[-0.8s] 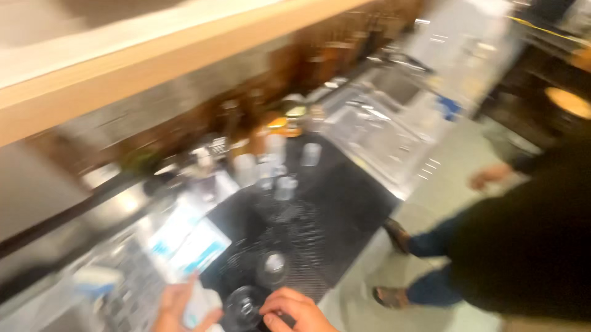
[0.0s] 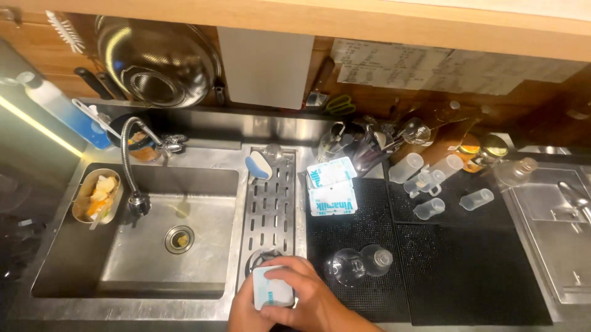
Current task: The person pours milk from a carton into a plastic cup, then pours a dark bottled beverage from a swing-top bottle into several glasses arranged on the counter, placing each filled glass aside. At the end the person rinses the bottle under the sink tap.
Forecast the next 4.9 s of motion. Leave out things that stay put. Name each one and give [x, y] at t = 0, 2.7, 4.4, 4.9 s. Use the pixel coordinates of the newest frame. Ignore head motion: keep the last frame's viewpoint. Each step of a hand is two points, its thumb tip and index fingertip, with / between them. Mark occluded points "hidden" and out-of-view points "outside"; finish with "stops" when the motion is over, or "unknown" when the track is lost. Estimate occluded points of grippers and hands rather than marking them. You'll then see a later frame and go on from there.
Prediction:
white yogurt cup: [273, 290] outside hidden hidden
foil yogurt lid: [272, 286] [78, 233] hidden hidden
left hand: [282, 296]/[273, 266] outside/[58, 321] unknown
right hand: [265, 313]/[267, 278] [93, 213]/[88, 216] outside outside

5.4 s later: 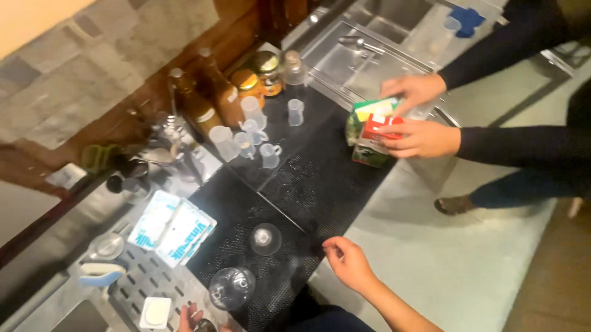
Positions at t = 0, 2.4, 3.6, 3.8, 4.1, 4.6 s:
red milk carton: [377, 139] [377, 139] [377, 139] [377, 139] [377, 139] [350, 132]
green and yellow carton: [366, 118] [320, 209] [291, 198] stops
clear plastic measuring cup: [270, 155] [270, 155] [229, 256] [234, 271] [247, 310] [241, 314]
left hand: [193, 313]/[184, 300] [225, 302]/[212, 293] unknown
right hand: [327, 249]/[325, 245] [328, 208]/[329, 181] [258, 245]/[238, 242] [269, 278]/[255, 267] [308, 163]/[320, 131] [343, 146]/[362, 125]

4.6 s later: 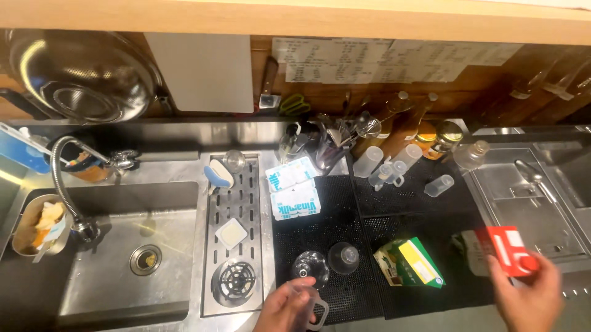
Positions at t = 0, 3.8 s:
red milk carton: [496, 252] [342, 275]
clear plastic measuring cup: [303, 309] [263, 304]
left hand: [303, 293]/[310, 283] [268, 296]/[273, 285]
right hand: [493, 260]/[527, 259] [367, 269]/[375, 267]

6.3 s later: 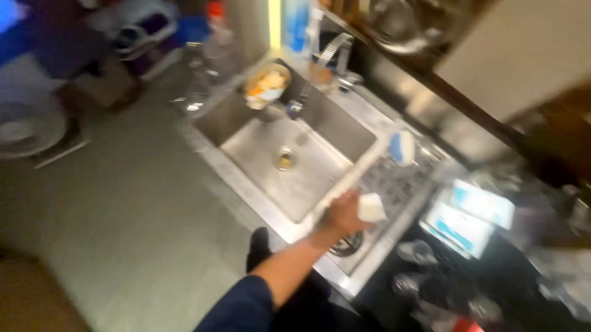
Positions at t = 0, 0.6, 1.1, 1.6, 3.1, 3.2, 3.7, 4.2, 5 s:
white yogurt cup: [370, 207] outside outside [414, 289] [281, 117] [274, 97] [275, 91] stops
red milk carton: [454, 323] [454, 323] [454, 323] [454, 323] [454, 323] [454, 323] [454, 323] [454, 323] outside
clear drinking glass: [408, 284] [408, 284] [402, 292] [358, 262] [235, 168] [221, 173] [267, 188] [399, 295] [412, 296]
left hand: [374, 225]/[367, 202] outside/[463, 321] [408, 315]/[450, 287] [369, 291]/[385, 238] [223, 172]/[204, 140] [212, 175]/[192, 146] [267, 193]/[259, 150] [407, 319]/[440, 282] [403, 272]/[412, 240]

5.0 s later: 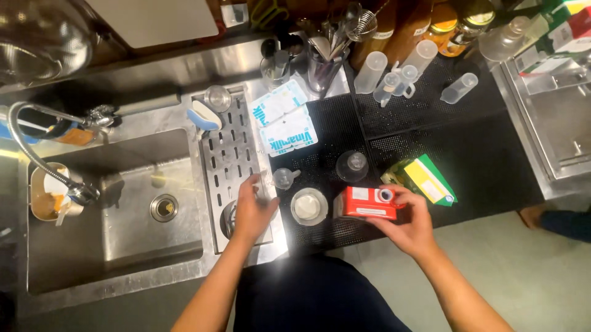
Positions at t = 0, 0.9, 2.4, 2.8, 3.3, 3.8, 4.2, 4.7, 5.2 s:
red milk carton: [367, 203] [380, 286] [401, 261] [404, 259] [386, 265] [376, 262] [382, 254] [356, 244] [208, 162]
clear plastic measuring cup: [284, 178] [301, 229] [301, 228] [302, 226] [299, 226] [293, 226] [292, 224] [283, 223] [226, 267]
left hand: [276, 201]/[258, 176] [308, 246]/[290, 211] [309, 249]/[287, 216] [309, 247]/[289, 213] [307, 248]/[288, 214] [303, 249]/[281, 214] [301, 246]/[280, 212] [291, 246]/[271, 213] [242, 280]/[216, 258]
right hand: [372, 221]/[398, 200] [355, 240]/[338, 220] [358, 197]/[349, 209] [359, 195]/[351, 206] [366, 208]/[349, 205] [343, 206]/[333, 208] [349, 198]/[338, 202] [362, 202]/[320, 169] [214, 174]/[211, 131]

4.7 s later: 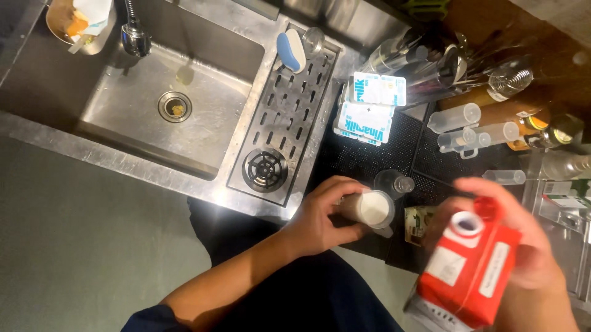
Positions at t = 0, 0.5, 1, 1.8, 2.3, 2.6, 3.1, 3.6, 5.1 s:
red milk carton: [462, 272] [319, 106] [299, 118] stops
green and yellow carton: [418, 224] [418, 224] [418, 224] [446, 236] [526, 277] [494, 237] [455, 208] [440, 214] [460, 234]
clear plastic measuring cup: [369, 208] [272, 212] [280, 213] [344, 219] [361, 222] [367, 214] [369, 203] [372, 198] [380, 212]
left hand: [365, 232]/[367, 192] [280, 232]/[271, 198] [289, 231]/[279, 195] [344, 239]/[348, 202] [359, 243]/[363, 204] [362, 235]/[363, 198] [369, 220]/[367, 188] [374, 214]/[372, 187] [382, 229]/[380, 199]
right hand: [528, 246]/[457, 187] [322, 121]/[351, 80] [376, 163]/[397, 139] [466, 258]/[466, 220] [521, 289]/[545, 261] [488, 248]/[500, 230] [511, 218]/[485, 178] [504, 204]/[473, 175] [521, 237]/[493, 212]

